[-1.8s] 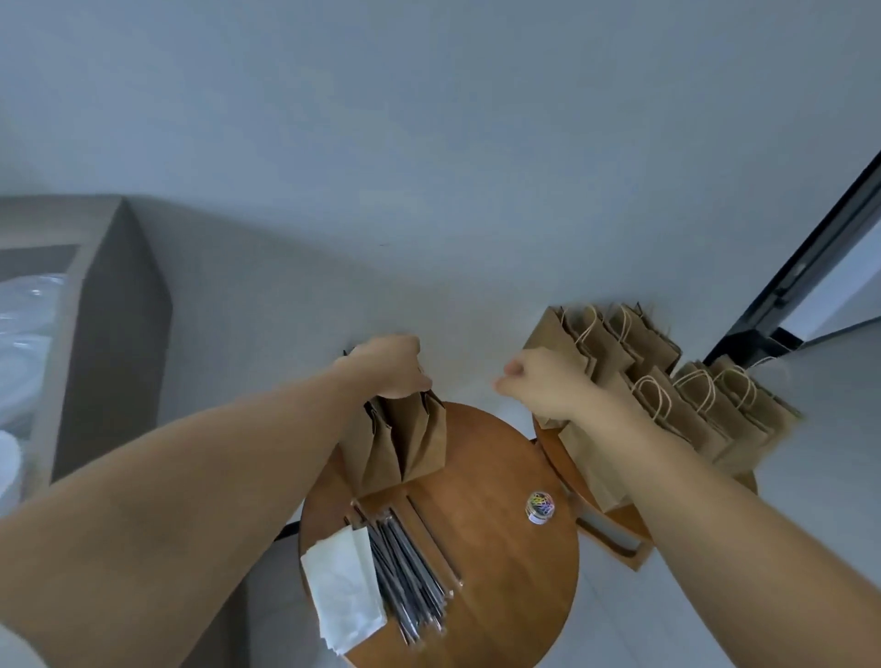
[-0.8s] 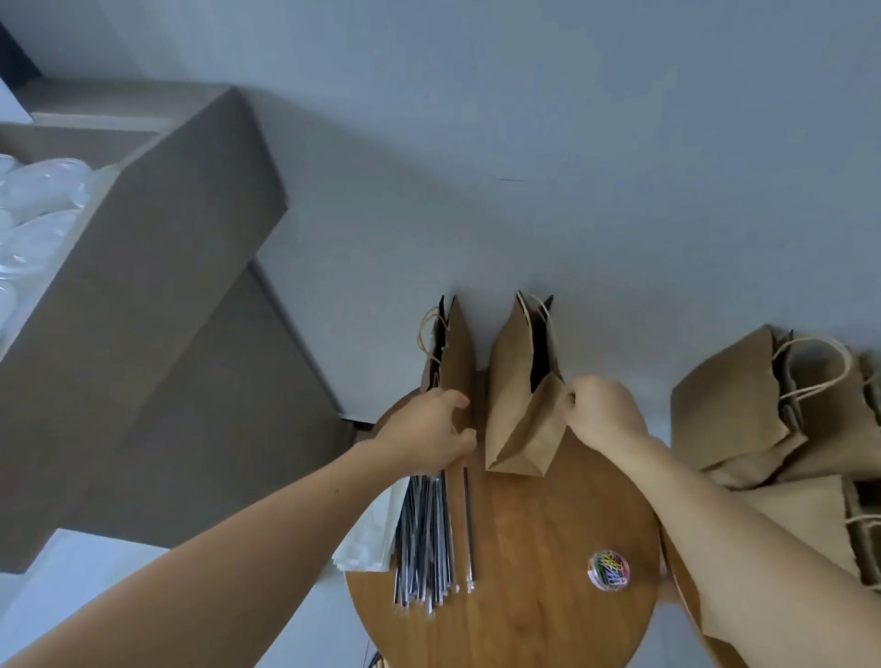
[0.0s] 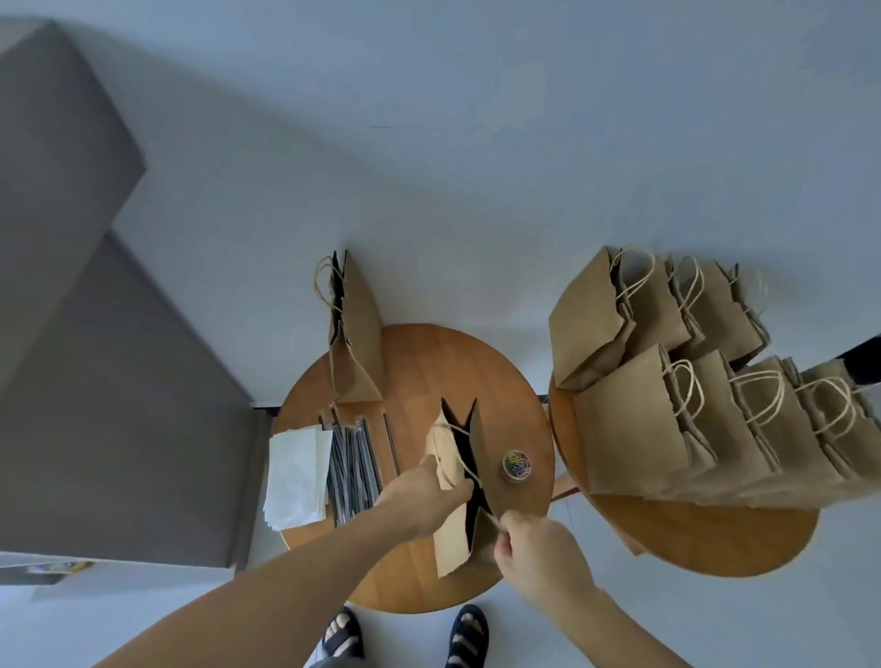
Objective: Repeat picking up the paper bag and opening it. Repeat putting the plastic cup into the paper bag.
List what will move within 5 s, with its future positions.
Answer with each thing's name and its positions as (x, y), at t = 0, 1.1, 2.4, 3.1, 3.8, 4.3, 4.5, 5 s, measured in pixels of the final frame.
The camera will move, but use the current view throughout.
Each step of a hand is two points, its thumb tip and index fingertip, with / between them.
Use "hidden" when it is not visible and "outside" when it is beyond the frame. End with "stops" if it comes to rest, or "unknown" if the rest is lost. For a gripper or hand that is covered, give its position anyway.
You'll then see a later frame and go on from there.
brown paper bag: (460, 489) (473, 502) (443, 436) (443, 436) (443, 436) (443, 436) (443, 436) (468, 511)
clear lidded plastic cup: hidden hidden outside outside outside (522, 386) (533, 398) (472, 414)
left hand: (473, 480)/(436, 475) (440, 515)/(425, 506) outside outside outside (423, 430)/(428, 376) (436, 531)/(438, 449) (446, 504)/(437, 517)
right hand: (488, 527)/(496, 516) (506, 506)/(512, 492) (93, 258)/(106, 208) outside outside (508, 407)/(516, 310) (523, 413)/(533, 330) (463, 436)/(470, 361)

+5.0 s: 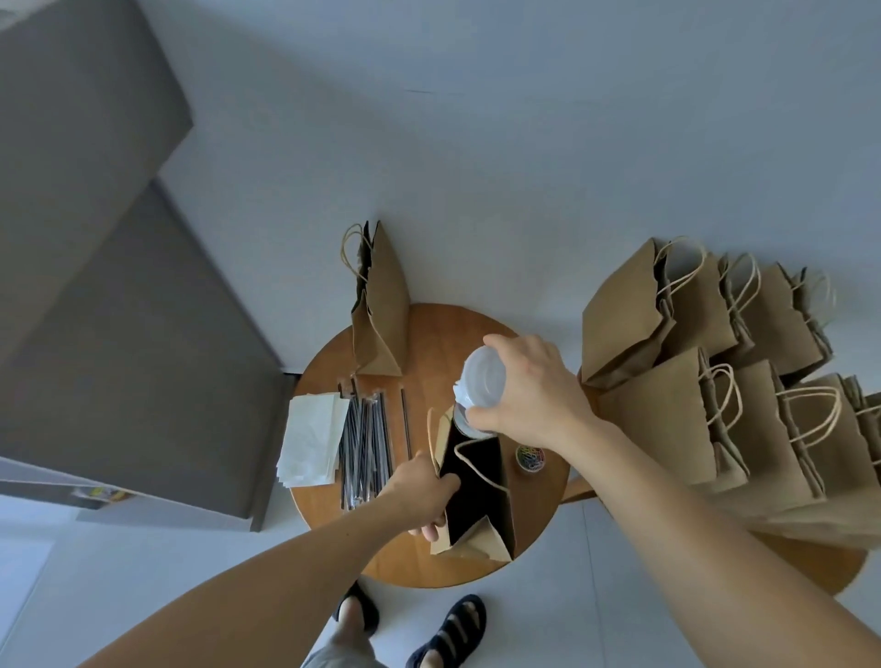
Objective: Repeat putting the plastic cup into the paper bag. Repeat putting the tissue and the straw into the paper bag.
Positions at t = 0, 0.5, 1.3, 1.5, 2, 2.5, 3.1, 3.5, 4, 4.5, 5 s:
clear lidded plastic cup: (480, 391) (483, 488) (457, 480) (455, 479) (476, 468) stops
white tissue: (311, 439) (311, 439) (311, 439) (311, 439) (311, 439) (320, 434) (324, 452) stops
left hand: (448, 482)/(438, 493) (428, 475)/(429, 478) (420, 500)/(431, 491) (424, 498)/(433, 492) (449, 526)/(440, 482) (298, 424)/(303, 415) (284, 419)/(290, 414) (280, 426)/(286, 422) stops
right hand: (468, 412)/(485, 337) (506, 524)/(448, 459) (451, 497)/(461, 453) (451, 496)/(461, 456) (467, 438)/(477, 447) (326, 408)/(333, 420) (321, 433)/(336, 441) (332, 429)/(333, 442) (332, 428)/(334, 427) (313, 431)/(326, 418) (325, 424)/(337, 422)

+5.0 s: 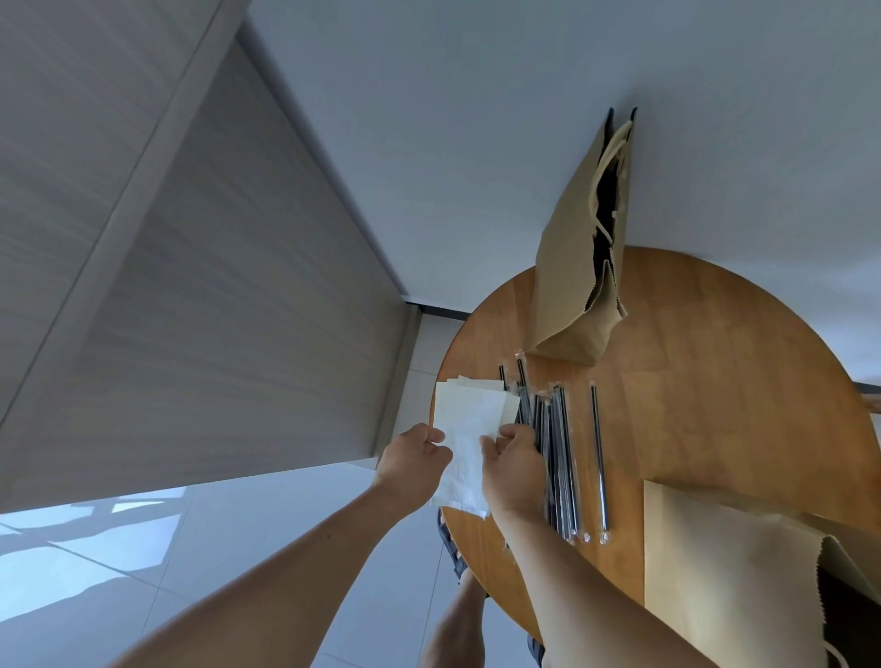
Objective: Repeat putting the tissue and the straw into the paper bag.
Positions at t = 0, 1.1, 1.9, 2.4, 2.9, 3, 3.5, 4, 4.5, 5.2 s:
brown paper bag: (757, 578) (757, 578) (757, 578) (757, 578) (757, 578) (757, 578) (734, 601) (785, 643) (761, 618) (770, 610)
white tissue: (468, 445) (513, 462) (686, 477) outside hidden outside outside outside (748, 617) outside
wrapped black straw: (599, 460) (597, 445) (694, 435) outside outside outside outside outside (749, 585) outside
left hand: (439, 447)/(440, 430) (505, 436)/(506, 431) (682, 446)/(684, 451) outside (844, 627)/(828, 503) outside/(757, 569) outside outside outside outside/(795, 652)
right hand: (489, 434)/(504, 430) (609, 482)/(622, 470) (672, 534)/(702, 537) outside outside outside outside outside (760, 600)/(748, 600) outside

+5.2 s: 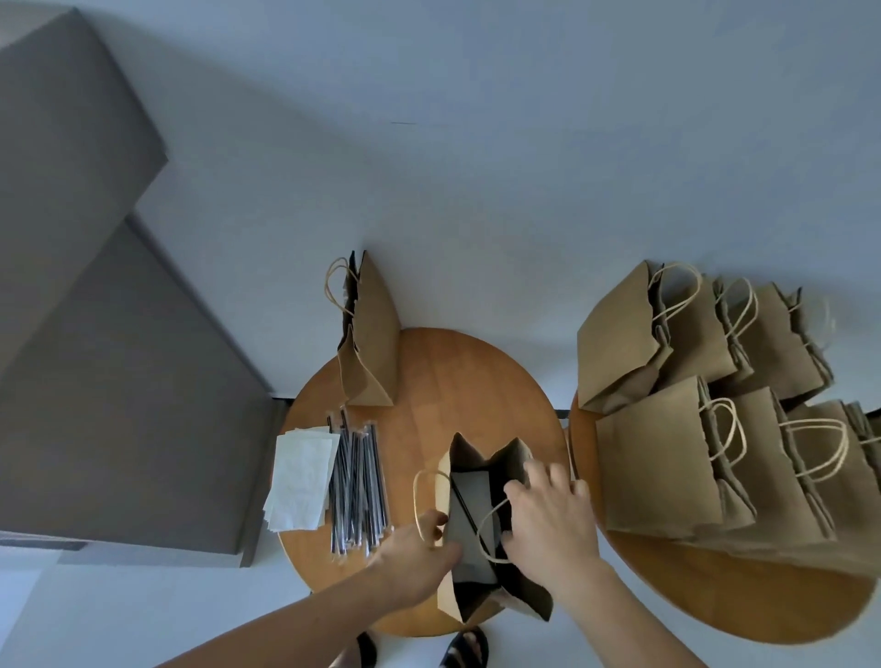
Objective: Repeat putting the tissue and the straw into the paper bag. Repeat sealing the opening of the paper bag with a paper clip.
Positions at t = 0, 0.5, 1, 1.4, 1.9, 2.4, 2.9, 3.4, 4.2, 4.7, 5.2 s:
brown paper bag: (489, 530) (475, 532) (487, 526) (473, 512) (475, 519) (473, 523) (467, 526) (458, 535) (455, 532) (456, 532) (456, 542)
yellow paper clip: hidden hidden hidden hidden hidden hidden (523, 426) (464, 488) (453, 491) (453, 500) (453, 508)
left hand: (459, 538)/(449, 511) (507, 592)/(507, 561) (453, 521)/(447, 530) (439, 499)/(431, 512) (457, 503)/(440, 516) (449, 513)/(437, 515) (443, 500)/(434, 507) (447, 503)/(436, 513) (445, 499)/(433, 519) (444, 498)/(438, 508) (449, 505)/(444, 510)
right hand: (497, 523)/(502, 487) (488, 540)/(466, 544) (542, 504)/(538, 511) (533, 484)/(531, 488) (541, 483)/(541, 491) (533, 479)/(537, 487) (521, 424)/(519, 424) (461, 496)/(458, 484) (451, 490)/(445, 487) (455, 493)/(453, 495) (455, 511)/(455, 502)

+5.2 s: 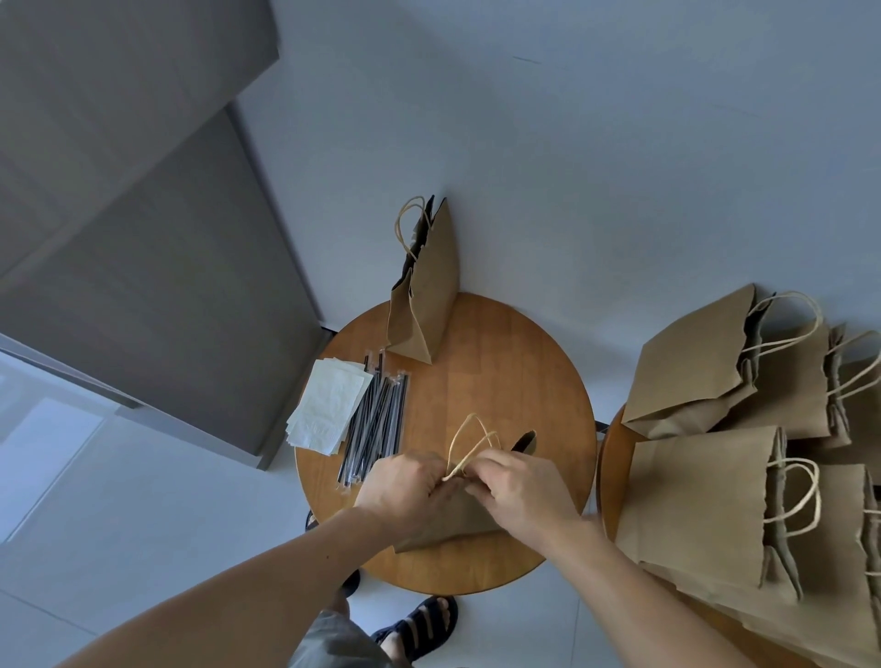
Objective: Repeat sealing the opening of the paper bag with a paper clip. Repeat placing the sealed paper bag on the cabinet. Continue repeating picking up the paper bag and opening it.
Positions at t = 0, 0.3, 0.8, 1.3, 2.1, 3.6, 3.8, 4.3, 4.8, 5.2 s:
brown paper bag: (457, 510) (463, 503) (460, 497) (420, 426) outside outside outside outside outside hidden
yellow paper clip: (463, 477) (462, 481) (467, 475) (366, 381) hidden outside outside hidden hidden hidden
left hand: (460, 473)/(454, 476) (416, 510)/(417, 463) (382, 496)/(387, 510) (224, 408)/(232, 426) unknown
right hand: (465, 480)/(467, 471) (514, 508)/(523, 418) (521, 478)/(521, 473) (478, 406)/(490, 418) unknown

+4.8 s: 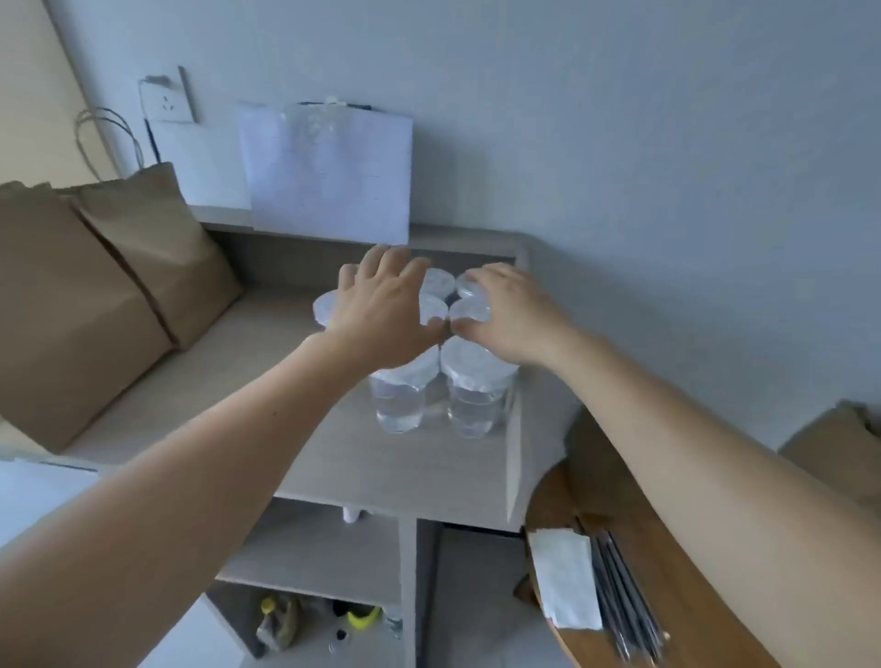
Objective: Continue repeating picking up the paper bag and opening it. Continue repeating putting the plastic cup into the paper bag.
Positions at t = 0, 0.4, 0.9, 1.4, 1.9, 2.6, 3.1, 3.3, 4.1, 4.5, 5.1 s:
brown paper bag: (595, 461) (595, 461) (595, 461) (614, 447) (660, 462) (768, 594) (783, 595) (787, 595) (817, 604) (833, 595) (833, 595)
left hand: (444, 317)/(427, 255) (737, 382)/(721, 315) (681, 424)/(659, 398) (639, 450)/(609, 427) (665, 472)/(638, 459) (834, 615)/(752, 581) (798, 609)/(791, 625) (789, 625)/(797, 642) (763, 615)/(742, 626) (772, 597)/(723, 544) (706, 379)/(670, 338)
right hand: (451, 323)/(467, 273) (721, 396)/(735, 370) (736, 440)/(748, 437) (656, 445)/(675, 456) (724, 458)/(741, 468) (861, 642)/outside (819, 596)/(798, 578) (812, 594)/(799, 580) (841, 610)/(852, 611) (871, 618)/(825, 569) (739, 394)/(715, 368)

